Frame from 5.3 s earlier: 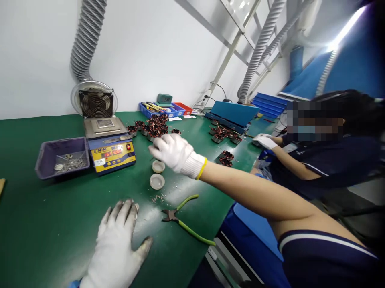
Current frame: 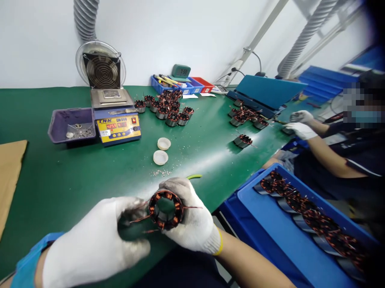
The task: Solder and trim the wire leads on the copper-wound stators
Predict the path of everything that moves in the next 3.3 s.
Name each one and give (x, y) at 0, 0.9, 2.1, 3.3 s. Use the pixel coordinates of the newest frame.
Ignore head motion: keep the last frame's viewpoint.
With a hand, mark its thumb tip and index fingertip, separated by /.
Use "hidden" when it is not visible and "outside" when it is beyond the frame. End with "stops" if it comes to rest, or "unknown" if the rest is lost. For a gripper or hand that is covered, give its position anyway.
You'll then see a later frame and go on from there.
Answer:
copper-wound stator: (166, 210) (168, 206) (174, 140) (111, 68)
right hand: (159, 226)/(164, 187) (161, 221)/(164, 181) (170, 145)/(168, 141) (107, 81)/(108, 86)

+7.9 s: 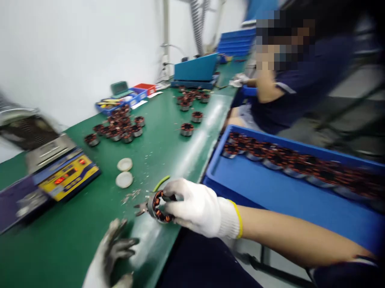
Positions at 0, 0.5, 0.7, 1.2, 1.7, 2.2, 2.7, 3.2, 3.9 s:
copper-wound stator: (161, 206) (106, 250) (108, 245) (112, 238) (132, 173) (125, 165) hidden hidden (80, 158)
left hand: (127, 262)/(119, 222) (92, 260)/(100, 229) (98, 257)/(96, 226) (99, 251)/(99, 228) (109, 242)/(94, 220) (115, 244)/(104, 220) (119, 245)/(106, 219) (122, 243)/(111, 217) (116, 243)/(107, 217)
right hand: (169, 215)/(165, 211) (108, 280)/(102, 218) (107, 266)/(97, 224) (113, 255)/(105, 219) (136, 184)/(128, 165) (125, 178)/(121, 160) unknown

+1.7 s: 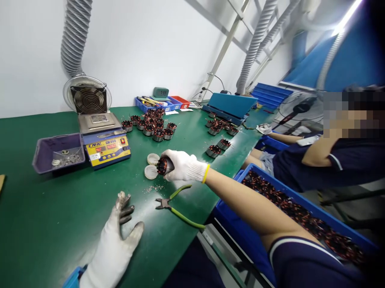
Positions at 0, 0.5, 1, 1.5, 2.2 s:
copper-wound stator: (165, 166) (164, 157) hidden hidden (142, 135)
left hand: (138, 217)/(121, 193) (140, 221)/(129, 196) (139, 224)/(129, 197) (140, 224)/(132, 197) (138, 221)/(132, 195)
right hand: (166, 177)/(162, 158) (162, 168)/(160, 151) unknown

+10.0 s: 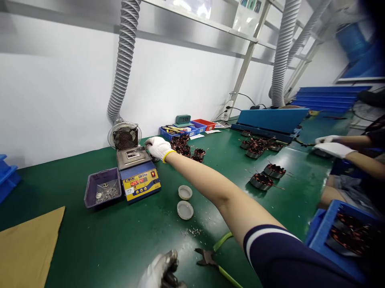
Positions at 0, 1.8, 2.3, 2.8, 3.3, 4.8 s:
small metal solder scraper: (143, 148) (138, 150) (134, 150) (133, 151) (134, 151) (107, 175)
right hand: (144, 146)/(146, 144) (142, 145)/(145, 145) (136, 146)/(139, 147) (135, 147)/(138, 147) (136, 146)/(139, 146) (112, 180)/(108, 178)

